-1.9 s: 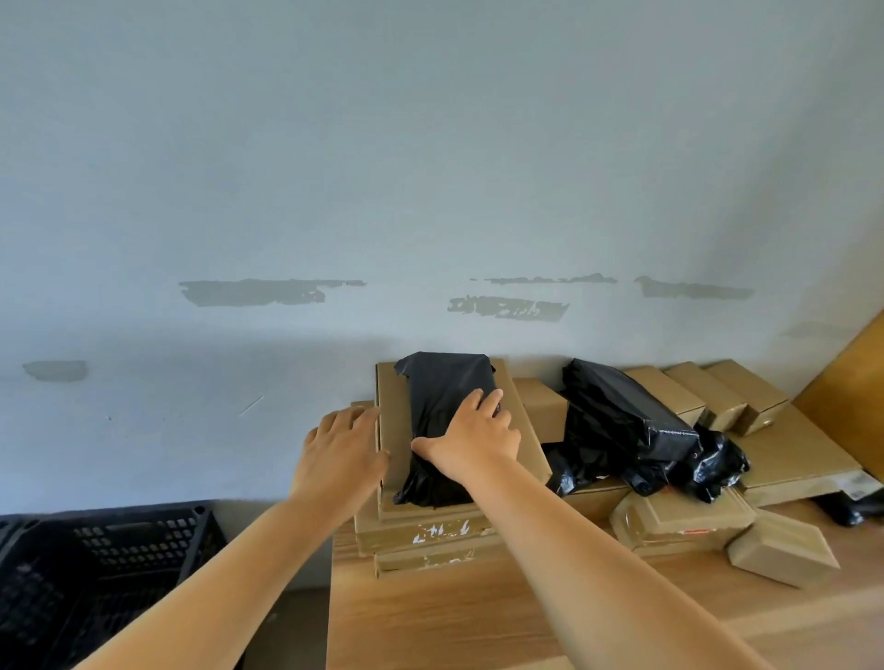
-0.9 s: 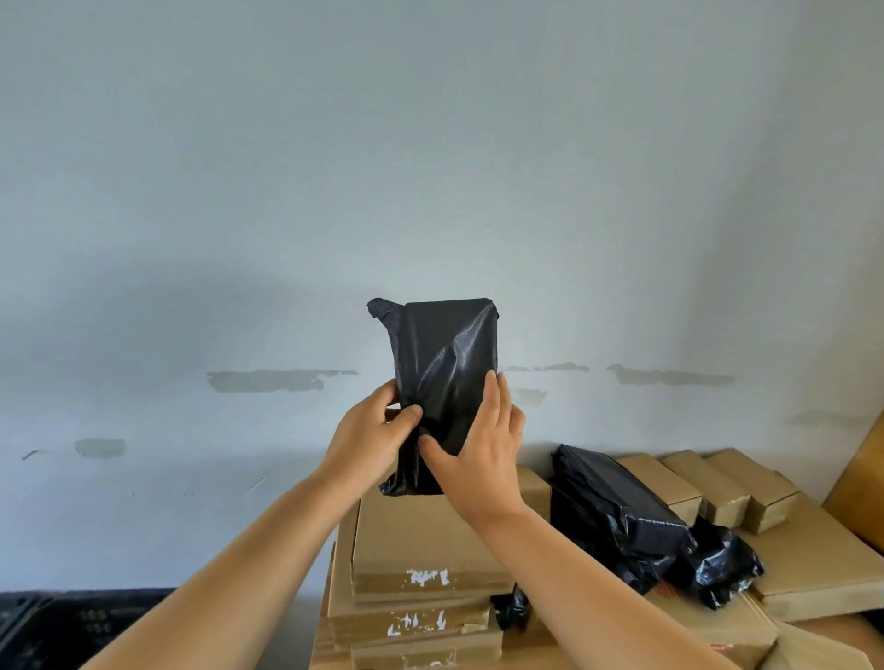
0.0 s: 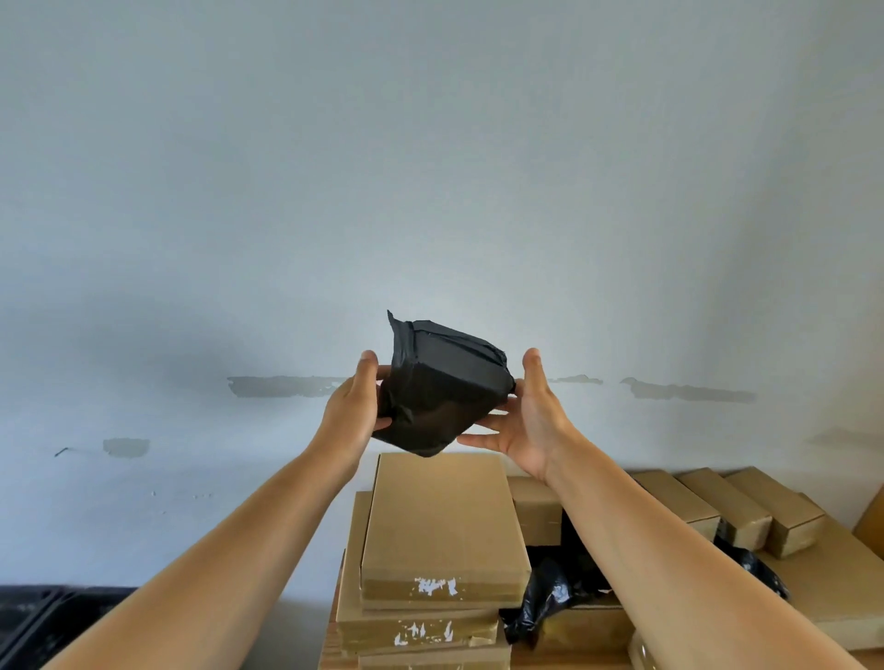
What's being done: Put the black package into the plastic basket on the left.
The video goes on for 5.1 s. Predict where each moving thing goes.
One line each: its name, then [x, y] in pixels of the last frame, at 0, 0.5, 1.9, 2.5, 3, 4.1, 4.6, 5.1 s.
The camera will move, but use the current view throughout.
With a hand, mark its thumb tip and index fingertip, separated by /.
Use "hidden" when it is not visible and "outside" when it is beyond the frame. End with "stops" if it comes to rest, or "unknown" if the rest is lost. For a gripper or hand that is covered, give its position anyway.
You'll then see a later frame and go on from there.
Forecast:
black plastic package with white label: [442, 387] [454, 386] [468, 419] [448, 393] [382, 439] outside outside outside
left hand: [367, 353]/[402, 366] [387, 375]/[426, 381] [434, 430]/[432, 374] [420, 435]/[416, 416] [369, 496]/[356, 478] outside outside outside
right hand: [528, 353]/[476, 380] [494, 397]/[490, 382] [493, 372]/[510, 307] [508, 366]/[540, 327] [439, 452]/[424, 452] outside outside outside

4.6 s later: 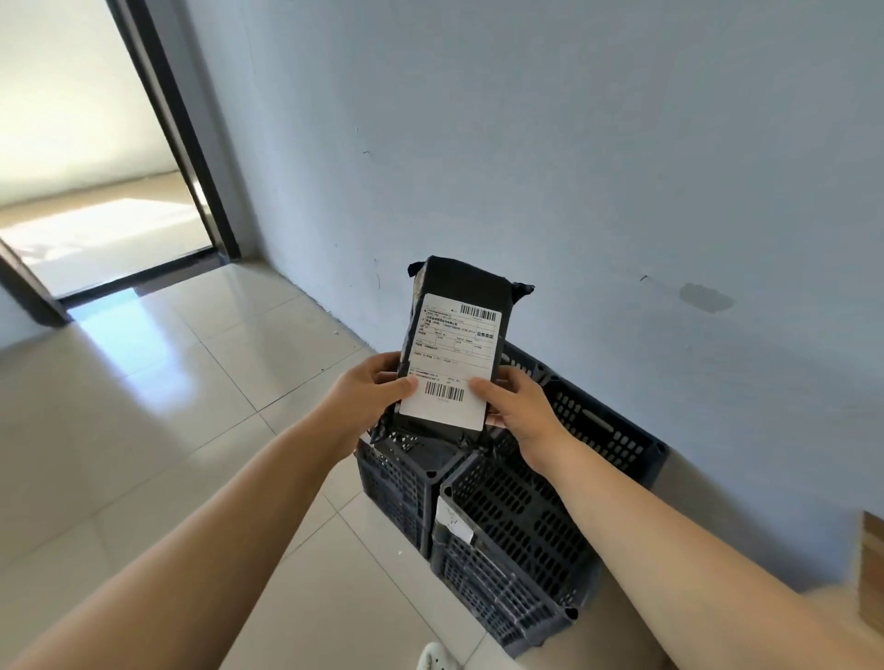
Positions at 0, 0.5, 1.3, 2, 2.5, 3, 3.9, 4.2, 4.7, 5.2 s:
black plastic package with white label: [453, 349] [425, 323] [413, 354] [442, 383] [448, 395] [448, 396] [447, 380] [448, 391] stops
left hand: [416, 377]/[413, 356] [388, 323]/[389, 309] [379, 341]/[390, 337] [417, 350]/[431, 344] [420, 366]/[432, 359] [418, 366]/[430, 361] [420, 387]/[440, 382] [423, 399]/[446, 390] [421, 401]/[445, 393] [431, 384]/[452, 380]
right hand: [470, 381]/[477, 372] [426, 335]/[436, 332] [404, 357]/[419, 360] [440, 386]/[450, 389] [447, 396]/[462, 400] [449, 397]/[458, 400] [433, 404]/[448, 401] [434, 418]/[447, 411] [430, 422]/[444, 412] [457, 397]/[464, 391]

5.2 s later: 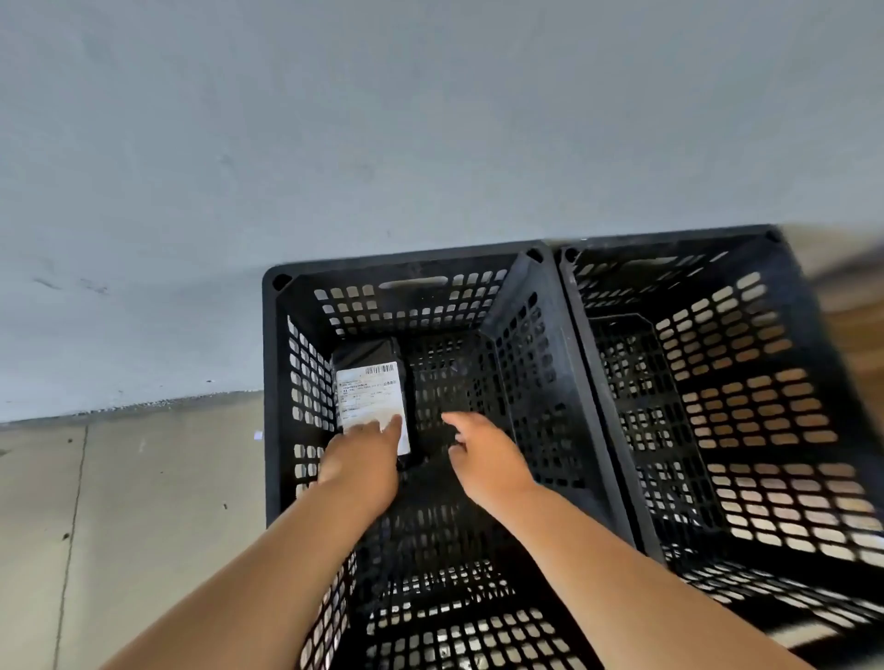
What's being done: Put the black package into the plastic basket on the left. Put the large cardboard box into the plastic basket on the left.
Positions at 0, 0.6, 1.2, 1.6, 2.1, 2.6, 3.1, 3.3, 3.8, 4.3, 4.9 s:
left hand: [378, 464]/[393, 406] [738, 649]/[706, 534] unknown
right hand: [457, 442]/[441, 408] outside unknown

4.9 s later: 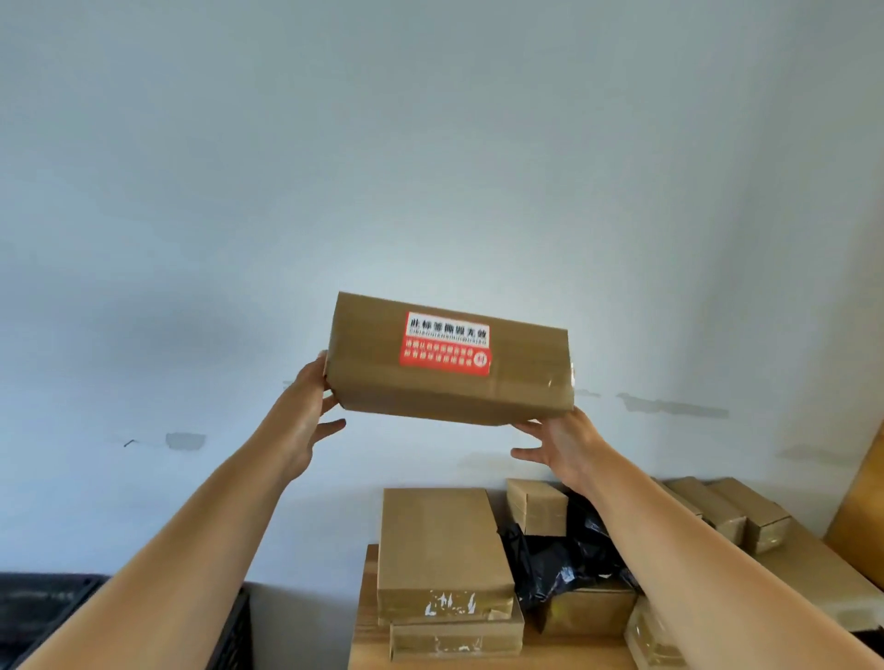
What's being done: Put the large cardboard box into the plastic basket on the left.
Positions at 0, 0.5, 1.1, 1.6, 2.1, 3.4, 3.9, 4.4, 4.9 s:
large square cardboard box: [450, 359] [447, 403] [442, 383] [402, 407] [234, 529] outside outside outside outside
left hand: [326, 356]/[344, 352] [341, 378]/[366, 367] [347, 403]/[352, 357] [308, 434]/[307, 399] [111, 615]/[98, 592] outside outside outside outside
right hand: [534, 393]/[516, 387] [544, 391]/[523, 405] [520, 433]/[520, 389] [478, 442]/[480, 400] [331, 539]/[328, 493] outside outside outside outside

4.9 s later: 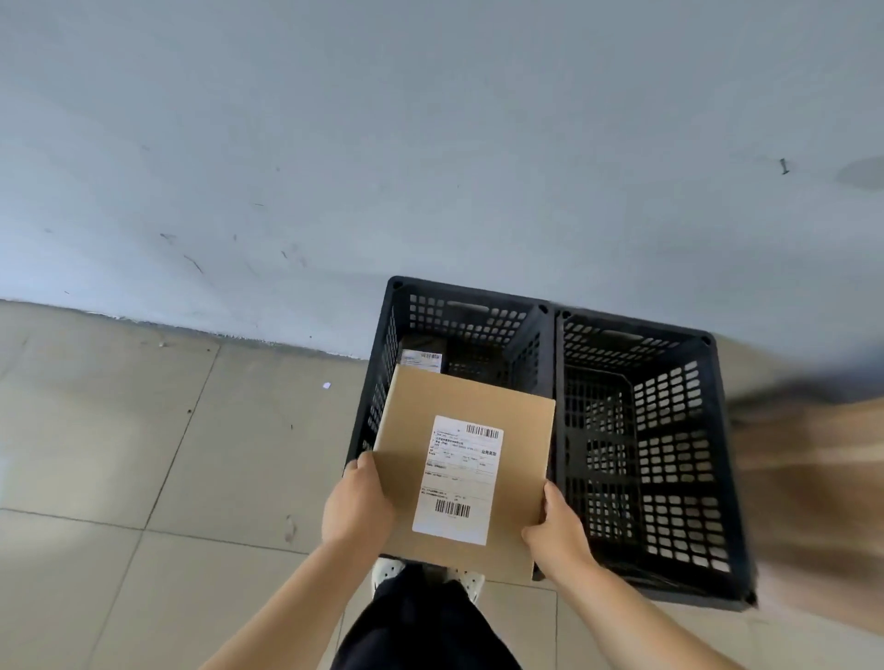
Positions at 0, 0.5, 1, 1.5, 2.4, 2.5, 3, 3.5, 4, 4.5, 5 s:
large square cardboard box: [461, 472] [445, 475] [436, 475] stops
left hand: [362, 493]/[370, 467] [384, 489]/[393, 431] [380, 483]/[396, 435] [377, 486]/[398, 435] [382, 468]/[402, 428] [379, 466]/[401, 427] [399, 452]/[417, 409] [423, 404]/[415, 361] [414, 402]/[413, 356] [414, 405]/[413, 356] [414, 385]/[400, 364]
right hand: [534, 528]/[521, 490] [493, 512]/[512, 454] [489, 506]/[479, 454] [489, 510]/[478, 454] [481, 497]/[461, 440] [480, 491]/[459, 440] [460, 475]/[458, 419] [434, 415]/[448, 389] [423, 404]/[437, 382] [423, 405]/[437, 382] [416, 406]/[430, 392]

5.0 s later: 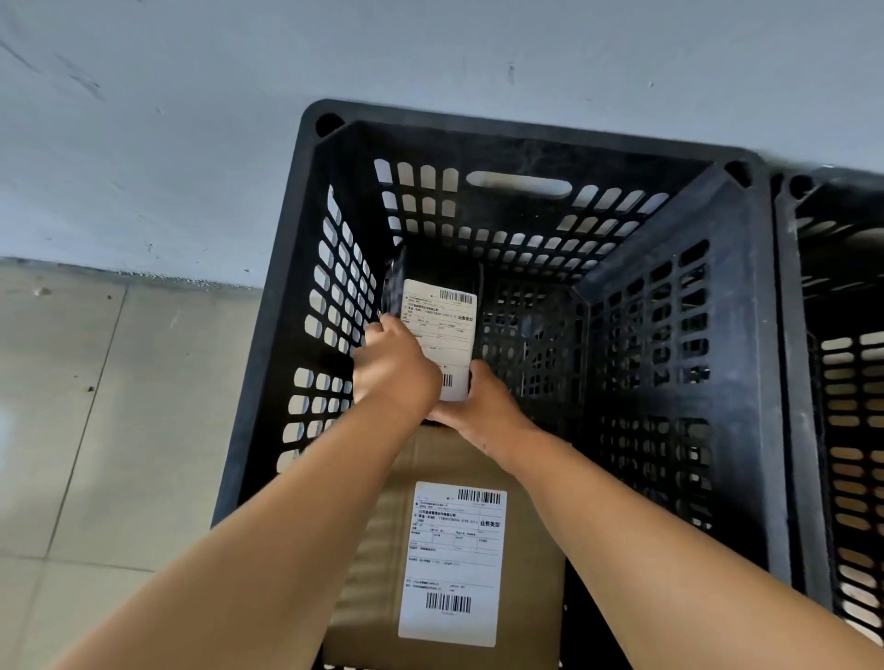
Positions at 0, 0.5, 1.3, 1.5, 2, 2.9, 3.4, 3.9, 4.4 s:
black plastic package with white label: [437, 329] [435, 320] [445, 328] [460, 334] [441, 365] [458, 372] stops
left hand: [408, 367]/[380, 323] [401, 389]/[385, 343] [359, 454]/[356, 378] [354, 452]/[363, 375] [391, 423]/[411, 350] [385, 473]/[413, 395] [374, 550]/[436, 459] unknown
right hand: [414, 411]/[443, 376] [387, 388]/[459, 367] [420, 387]/[488, 362] [445, 391]/[513, 352] [509, 408]/[462, 307] [531, 461]/[549, 385] [590, 535]/[554, 467] unknown

